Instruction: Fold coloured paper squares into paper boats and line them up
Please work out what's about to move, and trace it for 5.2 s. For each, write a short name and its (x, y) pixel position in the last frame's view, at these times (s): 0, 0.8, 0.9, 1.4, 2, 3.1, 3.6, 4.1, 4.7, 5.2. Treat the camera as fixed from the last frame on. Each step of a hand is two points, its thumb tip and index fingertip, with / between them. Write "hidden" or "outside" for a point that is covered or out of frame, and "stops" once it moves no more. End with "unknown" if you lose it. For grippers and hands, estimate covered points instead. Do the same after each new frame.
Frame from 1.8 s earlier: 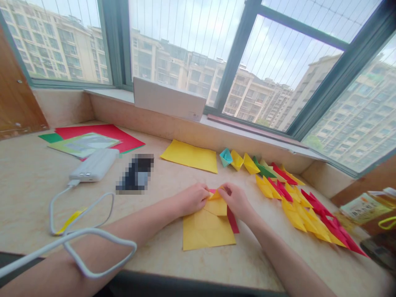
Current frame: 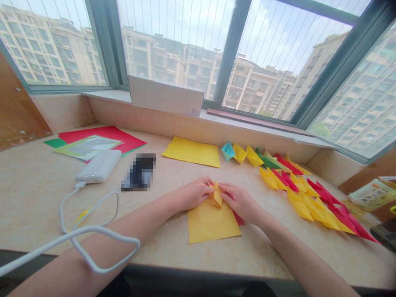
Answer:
right hand: (222, 195)/(212, 191) (214, 201)/(210, 191) (215, 196)/(211, 187) (223, 194)/(216, 189) (227, 192)/(221, 187) (226, 197)/(220, 199) (227, 201)/(223, 205) (227, 195)/(225, 197) (226, 196)/(220, 195) (221, 196)/(214, 194)

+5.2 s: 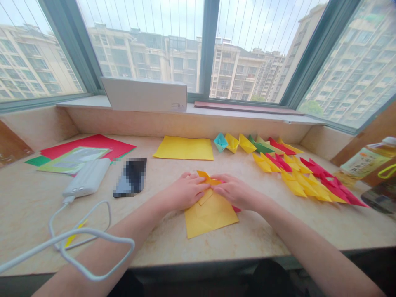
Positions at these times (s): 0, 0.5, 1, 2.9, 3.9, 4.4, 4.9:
folded yellow paper boat: (206, 186) (206, 186) (207, 190) (216, 189) (216, 185) (211, 183) (207, 184)
yellow paper square: (210, 213) (210, 213) (210, 214) (223, 218) stops
left hand: (206, 193)/(213, 190) (205, 193)/(208, 184) (207, 193)/(209, 189) (216, 194)/(216, 194) (217, 195)/(214, 190) (218, 193)/(213, 198) unknown
right hand: (215, 189)/(209, 188) (217, 190)/(211, 192) (222, 191)/(214, 196) (224, 188)/(224, 193) (224, 185)/(217, 186) (220, 186)/(209, 180) (210, 188)/(209, 187)

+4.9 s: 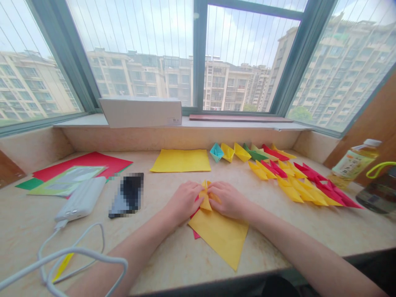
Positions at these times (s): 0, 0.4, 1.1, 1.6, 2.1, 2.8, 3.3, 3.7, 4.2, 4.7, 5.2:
folded yellow paper boat: (206, 196) (207, 195) (215, 203) (214, 199) (215, 199) (215, 183) (206, 184) (208, 183) (203, 186) (203, 187) (202, 189)
right hand: (210, 200)/(208, 199) (213, 199)/(203, 190) (217, 193)/(209, 186) (220, 189)/(217, 172) (215, 188)/(214, 178) (225, 177)/(222, 174) (223, 181)/(218, 177) (221, 182)/(221, 178) (220, 192)/(214, 194) (219, 195)/(213, 200) (216, 202)/(205, 182)

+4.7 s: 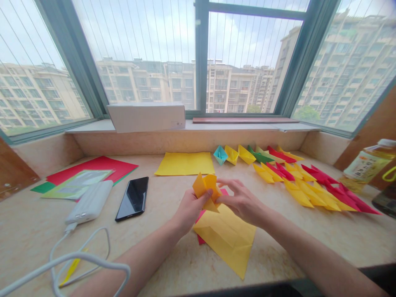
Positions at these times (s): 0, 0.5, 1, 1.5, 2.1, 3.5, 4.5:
folded yellow paper boat: (207, 191) (206, 192) (202, 194) (205, 194) (211, 197) (221, 189) (217, 190)
right hand: (224, 199)/(218, 204) (220, 206)/(210, 186) (220, 204)/(207, 189) (222, 201)/(223, 175) (211, 206)/(212, 208) (227, 184)/(225, 178) (225, 192)/(221, 186)

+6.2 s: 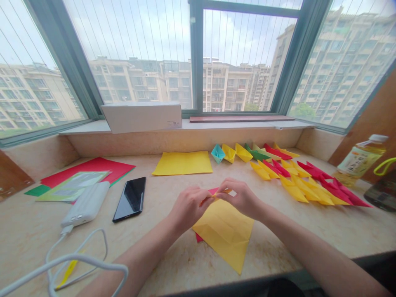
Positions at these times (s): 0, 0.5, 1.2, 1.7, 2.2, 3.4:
folded yellow paper boat: (215, 196) (214, 195) (215, 187) (220, 191) (218, 191) (214, 202)
right hand: (217, 195)/(219, 198) (217, 193)/(219, 197) (220, 184)/(223, 195) (224, 178)/(223, 190) (222, 181)/(218, 193) (221, 206)/(213, 200)

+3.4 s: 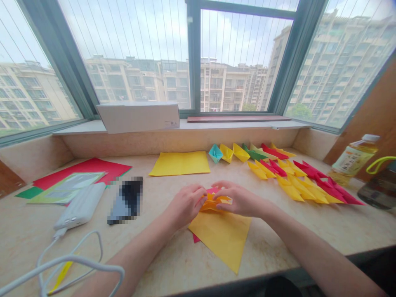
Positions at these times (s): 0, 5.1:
rectangular yellow paper sheet: (181, 163) (172, 166)
right hand: (218, 206)/(211, 201) (195, 179)/(194, 173)

